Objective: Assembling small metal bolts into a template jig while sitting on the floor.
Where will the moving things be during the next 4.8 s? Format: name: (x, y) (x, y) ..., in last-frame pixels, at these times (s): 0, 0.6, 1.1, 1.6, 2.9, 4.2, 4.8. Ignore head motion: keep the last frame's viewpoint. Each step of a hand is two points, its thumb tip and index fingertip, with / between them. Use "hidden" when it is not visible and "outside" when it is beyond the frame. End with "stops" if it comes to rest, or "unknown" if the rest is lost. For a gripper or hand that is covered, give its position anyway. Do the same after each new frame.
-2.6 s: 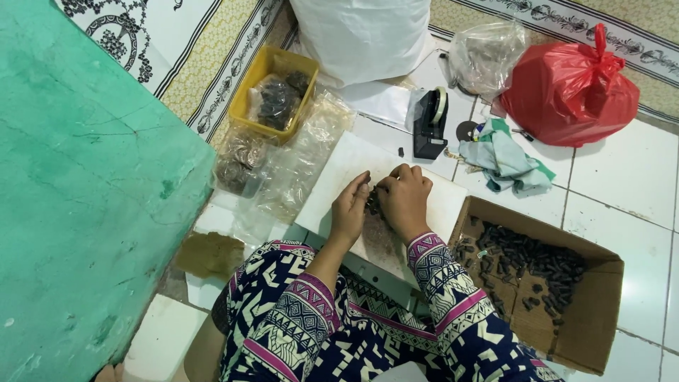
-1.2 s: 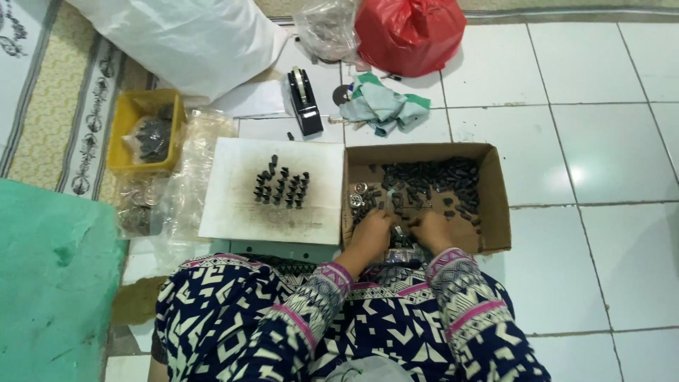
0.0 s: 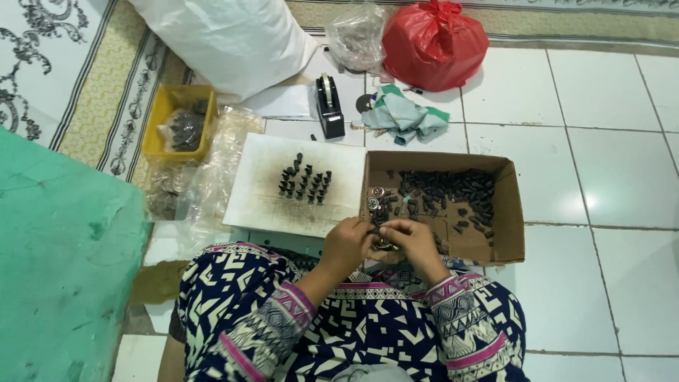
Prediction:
small black bolt: (376, 228) (351, 234) (345, 237) (349, 239) (269, 168) (280, 171) (280, 171)
left hand: (370, 233)/(369, 228) (337, 241)/(338, 233) (331, 241)/(332, 232) (336, 244)/(338, 235) (253, 169)/(251, 154) (258, 169)/(258, 155) (392, 237)/(400, 228)
right hand: (378, 233)/(380, 227) (350, 234)/(349, 231) (338, 237)/(339, 235) (343, 246)/(346, 237) (281, 159)/(282, 156) (315, 160)/(311, 157) (434, 237)/(438, 232)

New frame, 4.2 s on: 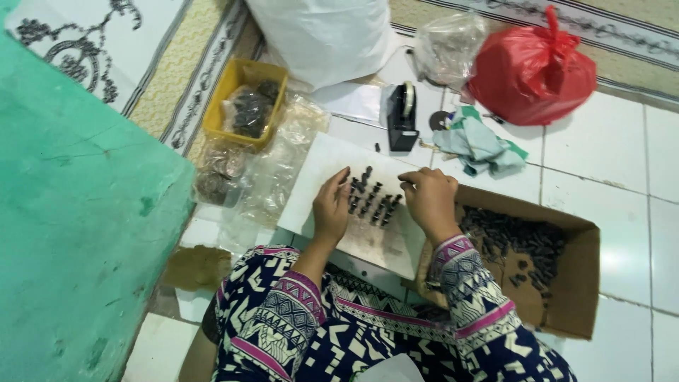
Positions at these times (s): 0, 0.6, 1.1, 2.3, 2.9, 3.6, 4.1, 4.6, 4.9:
small black bolt: hidden hidden hidden (422, 294) (432, 292) (432, 286) (423, 285) (385, 231) (340, 192)
left hand: (347, 186)/(348, 169) (467, 283)/(477, 274) (481, 293)/(483, 285) (422, 306)/(425, 301) (432, 302)/(438, 298) (429, 294)/(433, 287) (422, 292)/(426, 285) (379, 241)/(380, 232) (337, 199)/(335, 188)
right hand: (404, 186)/(400, 182) (508, 289)/(510, 284) (505, 288)/(501, 291) (433, 308)/(432, 301) (442, 304)/(442, 299) (444, 298)/(448, 295) (434, 296)/(435, 295) (391, 243)/(393, 237) (360, 203)/(361, 200)

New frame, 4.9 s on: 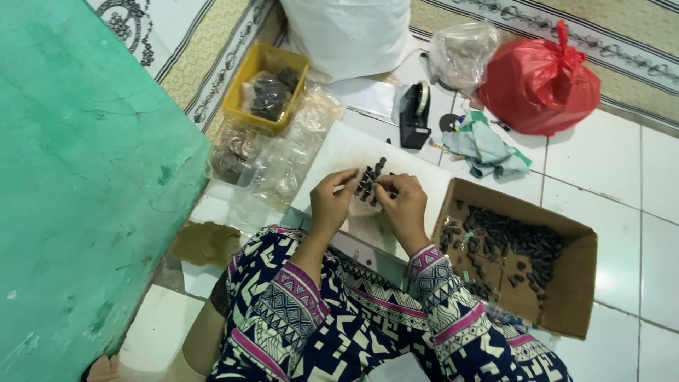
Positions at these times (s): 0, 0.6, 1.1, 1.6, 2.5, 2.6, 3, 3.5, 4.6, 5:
small black bolt: hidden hidden hidden hidden hidden hidden hidden (459, 263) (457, 270) (457, 278)
left hand: (357, 179)/(355, 169) (340, 174)/(343, 162) (362, 181)/(364, 168) (464, 269)/(474, 266) (456, 267)/(457, 265) (454, 267)/(457, 265) (460, 278)/(462, 277) (456, 266)/(452, 256) (450, 268)/(446, 260) (453, 278)/(450, 269)
right hand: (377, 186)/(379, 183) (356, 182)/(358, 181) (418, 198)/(421, 195) (511, 282)/(515, 276) (466, 268)/(464, 270) (469, 268)/(463, 271) (468, 275)/(466, 278) (477, 266)/(476, 261) (471, 274)/(470, 272) (468, 286)/(465, 280)

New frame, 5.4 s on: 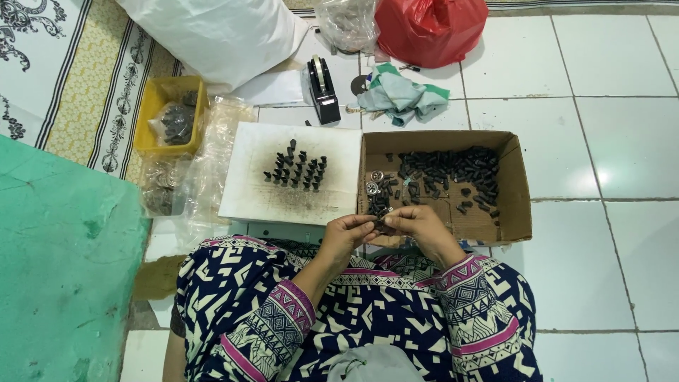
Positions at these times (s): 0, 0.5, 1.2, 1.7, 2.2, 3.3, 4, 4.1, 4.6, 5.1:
small black bolt: (380, 223) (377, 222) (302, 178) (233, 153) (239, 151) (255, 167) stops
small black bolt: hidden hidden hidden hidden hidden hidden hidden hidden (404, 199) (375, 200)
left hand: (373, 224)/(372, 217) (370, 223)/(369, 218) (294, 180)/(296, 173) (225, 158)/(228, 150) (228, 155)/(232, 145) (328, 183)/(335, 173) (387, 213)/(389, 206) (387, 214)/(387, 209) (386, 208)/(392, 202) (372, 219)/(369, 200)
right hand: (387, 220)/(385, 219) (378, 223)/(379, 221) (299, 183)/(301, 175) (257, 156)/(258, 151) (247, 154)/(246, 154) (398, 213)/(406, 207) (402, 213)/(407, 198) (403, 211)/(406, 205) (403, 205)/(403, 201) (378, 209)/(383, 198)

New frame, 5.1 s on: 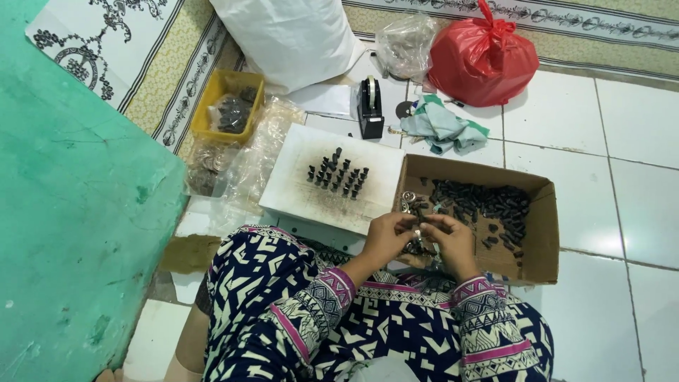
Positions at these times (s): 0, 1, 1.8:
left hand: (415, 236)/(414, 218) (416, 257)/(421, 249) (412, 258)/(414, 253)
right hand: (420, 228)/(426, 218) (452, 239)/(453, 233) (426, 196)/(428, 189)

